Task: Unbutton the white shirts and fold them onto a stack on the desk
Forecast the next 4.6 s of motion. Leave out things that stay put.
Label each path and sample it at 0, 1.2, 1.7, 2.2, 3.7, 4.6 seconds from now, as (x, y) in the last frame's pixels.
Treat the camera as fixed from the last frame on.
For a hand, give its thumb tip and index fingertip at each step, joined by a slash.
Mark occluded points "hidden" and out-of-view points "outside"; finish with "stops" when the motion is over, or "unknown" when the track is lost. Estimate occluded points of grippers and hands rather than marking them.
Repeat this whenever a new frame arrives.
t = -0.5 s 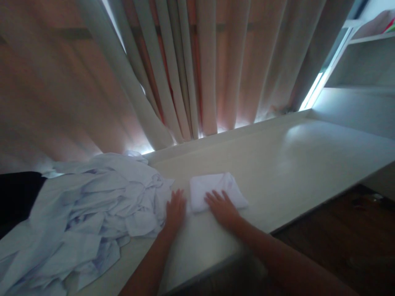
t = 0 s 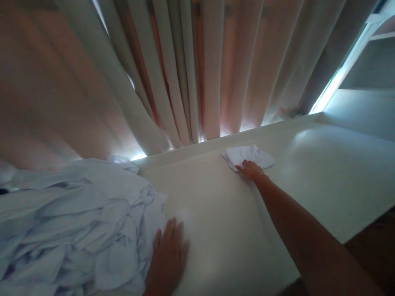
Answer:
folded white shirt: (248, 158) (245, 148) stops
white button-up shirt: hidden (96, 212) (132, 233) outside (158, 273) outside
left hand: (181, 241)/(180, 223) (134, 286)/(143, 285) (122, 274)/(130, 264) unknown
right hand: (238, 166)/(242, 164) (118, 188)/(124, 181) unknown

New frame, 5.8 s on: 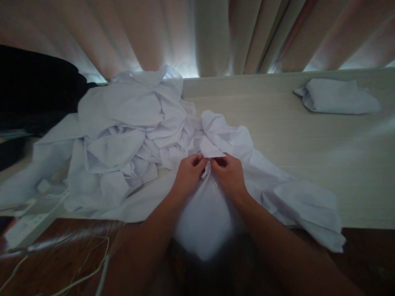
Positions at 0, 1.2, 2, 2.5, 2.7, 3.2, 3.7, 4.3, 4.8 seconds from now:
left hand: (208, 158)/(209, 165) (205, 162)/(206, 167) (207, 164)/(212, 166) (208, 164)/(214, 166) (208, 164)/(213, 164) (210, 163)/(213, 165) (206, 156)/(209, 164) (212, 181)/(209, 183) (208, 176)/(204, 182)
right hand: (211, 160)/(209, 158) (210, 164)/(208, 166) (212, 165)/(212, 166) (214, 166)/(214, 167) (213, 167)/(212, 168) (213, 166)/(211, 167) (209, 168)/(212, 170) (213, 169)/(216, 170) (218, 172)/(222, 174)

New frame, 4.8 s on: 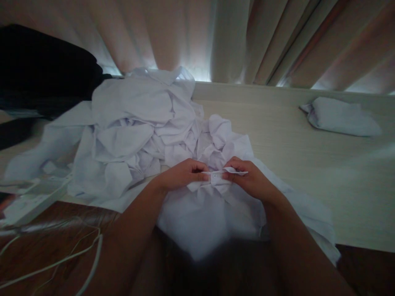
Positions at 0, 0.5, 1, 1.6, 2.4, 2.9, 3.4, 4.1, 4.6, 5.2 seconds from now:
white button-up shirt: (221, 197) (222, 191) (226, 195) (229, 202) (227, 198) (224, 208) stops
left hand: (212, 178)/(207, 183) (195, 147)/(195, 153) (214, 191)/(204, 199) (207, 179)/(203, 179) (220, 179)/(222, 178) (217, 186)/(217, 189) (218, 189)/(225, 191) (223, 191)/(225, 199) (218, 191)/(219, 198) (218, 189)/(219, 197)
right hand: (221, 175)/(225, 177) (230, 163)/(237, 163) (222, 174)/(222, 174) (225, 178)/(225, 186) (225, 178)/(225, 172) (222, 190)/(218, 184) (229, 193)/(219, 189) (227, 196)/(222, 189) (223, 193)/(222, 189) (223, 193)/(222, 188)

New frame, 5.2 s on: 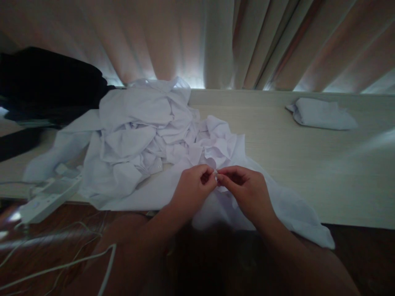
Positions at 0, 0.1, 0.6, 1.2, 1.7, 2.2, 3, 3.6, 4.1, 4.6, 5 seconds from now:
white button-up shirt: (221, 192) (221, 192) (224, 188) (225, 191) (223, 189) (226, 192) (220, 181) (216, 179) (211, 172) (204, 168) (218, 187)
left hand: (214, 175)/(215, 182) (215, 176)/(216, 182) (220, 176)/(220, 180) (217, 180)/(215, 174) (215, 174)/(208, 169) (219, 186)/(212, 191) (208, 159)/(193, 175) (188, 148)/(195, 156) (191, 138)/(189, 152) (146, 118)/(172, 132) (205, 158)/(205, 168)
right hand: (219, 177)/(217, 174) (219, 177)/(218, 174) (223, 173)/(223, 168) (221, 175)/(224, 183) (223, 172)/(229, 181) (228, 163)/(230, 173) (232, 169)/(241, 180) (244, 157)/(238, 160) (225, 163)/(222, 153) (239, 166)/(238, 170) (243, 164)/(240, 169)

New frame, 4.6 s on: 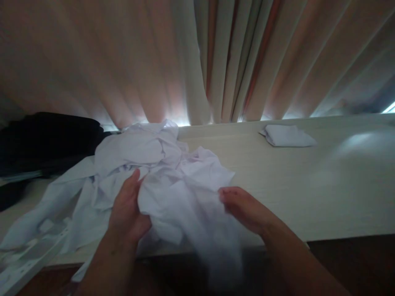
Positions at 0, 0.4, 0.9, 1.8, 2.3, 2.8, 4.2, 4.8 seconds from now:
white button-up shirt: (191, 206) (207, 221) (205, 208) (201, 210) (201, 207) (201, 207) (200, 209) (196, 208)
left hand: (140, 172)/(162, 177) (193, 194)/(194, 203) (200, 182)/(202, 187) (195, 187)/(196, 194) (197, 187)/(196, 196) (199, 186)/(201, 192) (196, 190)/(194, 203) (193, 188)/(195, 198)
right hand: (221, 198)/(221, 202) (224, 196)/(223, 201) (211, 185)/(208, 187) (201, 193)/(201, 188) (204, 190)/(203, 190) (203, 190)/(200, 188) (200, 192)/(194, 189) (197, 195)/(190, 187)

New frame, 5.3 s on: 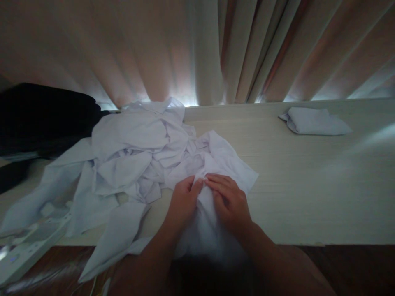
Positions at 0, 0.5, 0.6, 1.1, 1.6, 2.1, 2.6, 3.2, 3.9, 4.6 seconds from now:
white button-up shirt: (208, 201) (209, 202) (210, 202) (213, 202) (214, 201) (214, 201) (213, 202) (216, 203) stops
left hand: (204, 179)/(208, 184) (205, 179)/(209, 185) (205, 179)/(210, 183) (208, 182)/(210, 188) (209, 182)/(210, 189) (211, 183)/(212, 187) (209, 182)/(210, 188) (213, 189)/(214, 190) (209, 188)/(212, 192) (214, 193)/(215, 193)
right hand: (217, 194)/(203, 182) (220, 189)/(207, 183) (219, 189)/(208, 182) (214, 184)/(213, 184) (216, 184)/(214, 185) (215, 183)/(213, 185) (214, 186)/(214, 187) (216, 187)/(217, 185) (215, 187)/(213, 184) (216, 188)/(213, 186)

